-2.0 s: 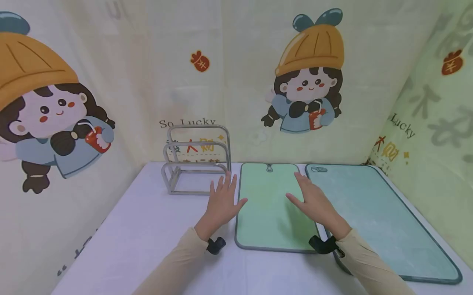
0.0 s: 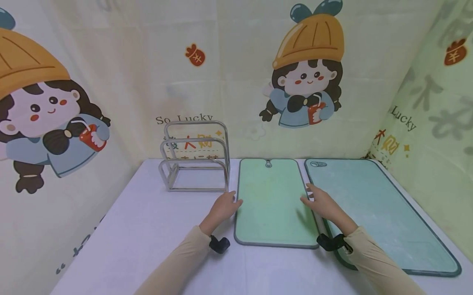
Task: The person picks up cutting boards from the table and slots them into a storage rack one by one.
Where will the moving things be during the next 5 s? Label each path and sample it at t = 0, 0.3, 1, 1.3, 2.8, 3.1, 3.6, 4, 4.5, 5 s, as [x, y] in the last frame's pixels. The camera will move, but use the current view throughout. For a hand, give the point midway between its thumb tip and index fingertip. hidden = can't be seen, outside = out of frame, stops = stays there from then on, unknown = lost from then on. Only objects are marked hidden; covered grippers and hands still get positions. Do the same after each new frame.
right hand: [306, 193] [306, 194] [309, 193] [313, 192] [309, 196] [309, 198] [308, 199] [310, 199] [312, 201] [310, 204]

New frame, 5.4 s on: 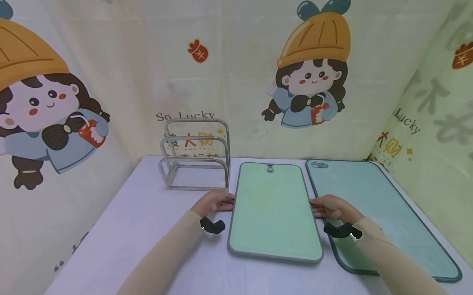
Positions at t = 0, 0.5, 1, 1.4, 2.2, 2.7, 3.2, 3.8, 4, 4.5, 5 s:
small light green cutting board: [273, 208] [274, 208] [274, 208] [275, 206] [278, 199] [278, 192] [280, 187] [281, 175] [281, 169] [280, 153] [277, 141]
left hand: [234, 201] [236, 200] [237, 202] [238, 198] [238, 191] [237, 184] [238, 181] [236, 171] [235, 167] [231, 154] [227, 140]
right hand: [310, 206] [309, 204] [309, 205] [309, 202] [315, 190] [314, 186] [320, 183] [327, 174] [328, 170] [330, 154] [326, 140]

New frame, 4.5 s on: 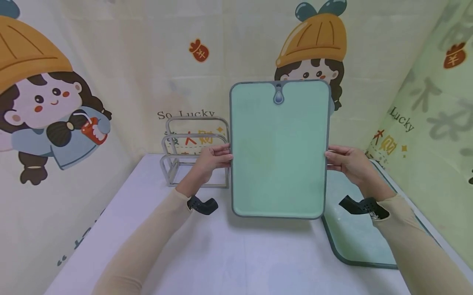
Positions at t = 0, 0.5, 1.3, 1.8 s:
small light green cutting board: [279, 150] [275, 138] [264, 94] [247, 67]
left hand: [232, 151] [227, 137] [212, 98] [192, 70]
right hand: [326, 151] [323, 137] [315, 96] [300, 63]

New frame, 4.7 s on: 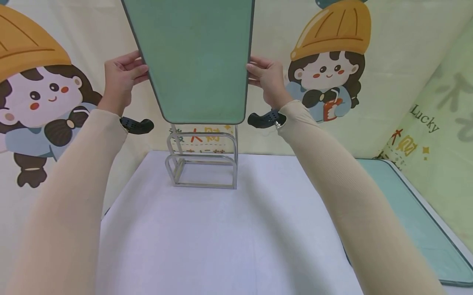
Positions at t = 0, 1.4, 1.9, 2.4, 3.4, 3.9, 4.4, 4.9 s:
small light green cutting board: [197, 49] [197, 71] [197, 73] [195, 81] [197, 101] [199, 105] [200, 110] [199, 112]
left hand: [144, 53] [152, 76] [152, 78] [153, 85] [159, 105] [161, 108] [164, 112] [162, 114]
right hand: [246, 57] [240, 78] [239, 80] [236, 87] [236, 104] [237, 108] [238, 113] [237, 115]

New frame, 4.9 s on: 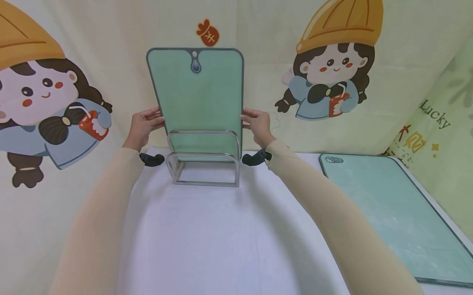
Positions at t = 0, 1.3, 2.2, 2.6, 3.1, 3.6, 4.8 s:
right hand: [240, 112] [240, 112] [240, 112] [240, 113] [241, 113] [244, 109] [259, 112]

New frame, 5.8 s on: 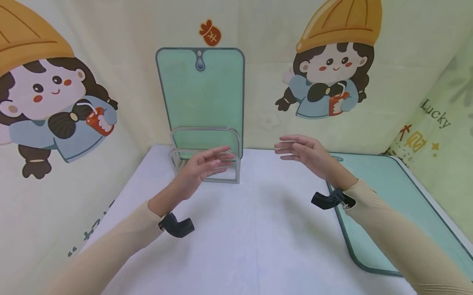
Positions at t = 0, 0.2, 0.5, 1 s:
left hand: [225, 156] [241, 162] [259, 169] [289, 176]
right hand: [286, 142] [302, 149] [322, 152] [367, 150]

